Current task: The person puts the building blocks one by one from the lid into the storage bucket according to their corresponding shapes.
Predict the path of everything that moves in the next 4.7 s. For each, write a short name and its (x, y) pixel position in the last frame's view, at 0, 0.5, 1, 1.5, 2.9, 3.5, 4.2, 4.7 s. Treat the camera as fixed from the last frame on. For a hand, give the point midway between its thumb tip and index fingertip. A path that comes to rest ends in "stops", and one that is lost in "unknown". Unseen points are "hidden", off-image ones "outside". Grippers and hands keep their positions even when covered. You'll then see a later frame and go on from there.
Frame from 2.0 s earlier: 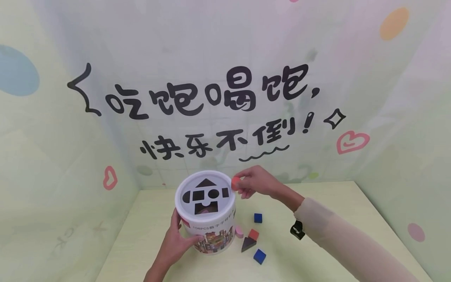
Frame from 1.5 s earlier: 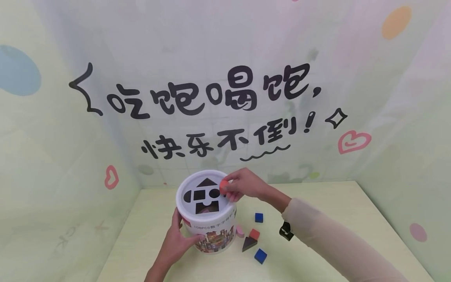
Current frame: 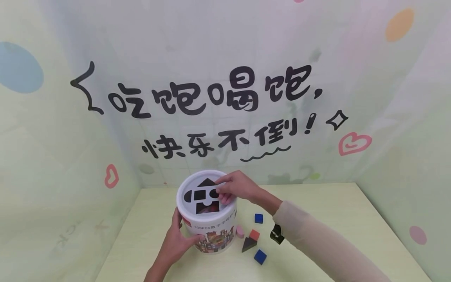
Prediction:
blue cube block: (260, 257) (260, 257) (260, 257) (260, 257) (260, 257) (260, 257) (259, 255) (250, 252)
right hand: (210, 188) (226, 188) (242, 198) (247, 215) (252, 258) (251, 259) (251, 258) (244, 256)

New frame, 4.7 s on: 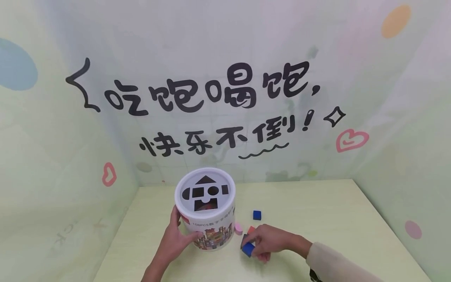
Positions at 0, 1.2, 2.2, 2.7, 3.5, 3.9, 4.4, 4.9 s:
blue cube block: (248, 248) (223, 216) (208, 193) (201, 190) hidden hidden hidden hidden
right hand: (242, 253) (217, 221) (198, 196) (191, 192) (191, 189) (202, 183) (223, 174) (239, 177)

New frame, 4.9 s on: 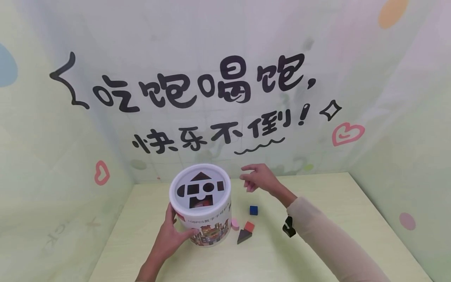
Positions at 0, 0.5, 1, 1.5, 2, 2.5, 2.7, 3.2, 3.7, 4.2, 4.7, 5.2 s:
blue cube block: (254, 210) (254, 210) (254, 210) (254, 210) (253, 209) (254, 208) (253, 207) (250, 196) (244, 182) (236, 174) (223, 174) (211, 177)
right hand: (234, 174) (240, 187) (242, 198) (244, 205) (245, 210) (245, 209) (245, 208) (242, 197) (235, 185) (228, 177) (215, 177) (203, 180)

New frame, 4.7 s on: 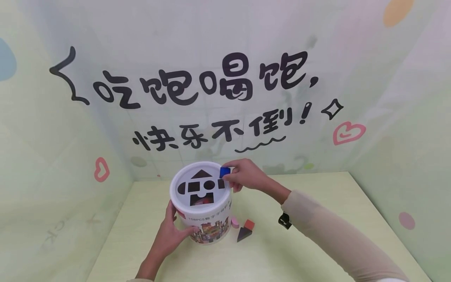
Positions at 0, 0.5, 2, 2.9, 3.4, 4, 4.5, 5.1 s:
blue cube block: (225, 172) (213, 175) hidden hidden hidden hidden hidden hidden
right hand: (216, 175) (204, 178) (184, 184) (210, 175) (227, 173) (236, 187) (238, 201) (241, 214)

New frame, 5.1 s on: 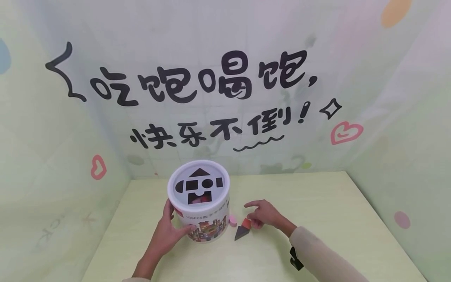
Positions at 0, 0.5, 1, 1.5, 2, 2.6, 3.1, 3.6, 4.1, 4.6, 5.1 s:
orange-red cube block: (247, 223) (247, 223) (246, 223) (246, 221) (248, 210) (242, 192) (239, 178) (233, 173) (222, 176) (207, 179) (198, 181)
right hand: (239, 213) (240, 222) (239, 224) (239, 222) (241, 211) (235, 192) (232, 178) (226, 175) (214, 178) (199, 180) (191, 183)

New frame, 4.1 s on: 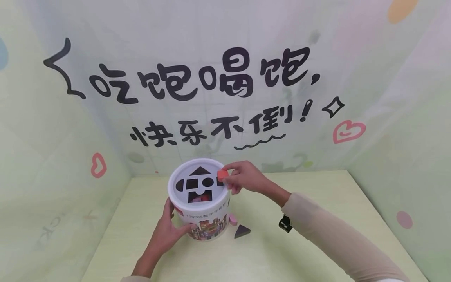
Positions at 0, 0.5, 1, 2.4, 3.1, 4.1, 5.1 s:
orange-red cube block: (223, 175) (207, 178) (198, 180) hidden hidden hidden hidden
right hand: (215, 177) (200, 179) (191, 182) (196, 176) (219, 171) (224, 191) (226, 211)

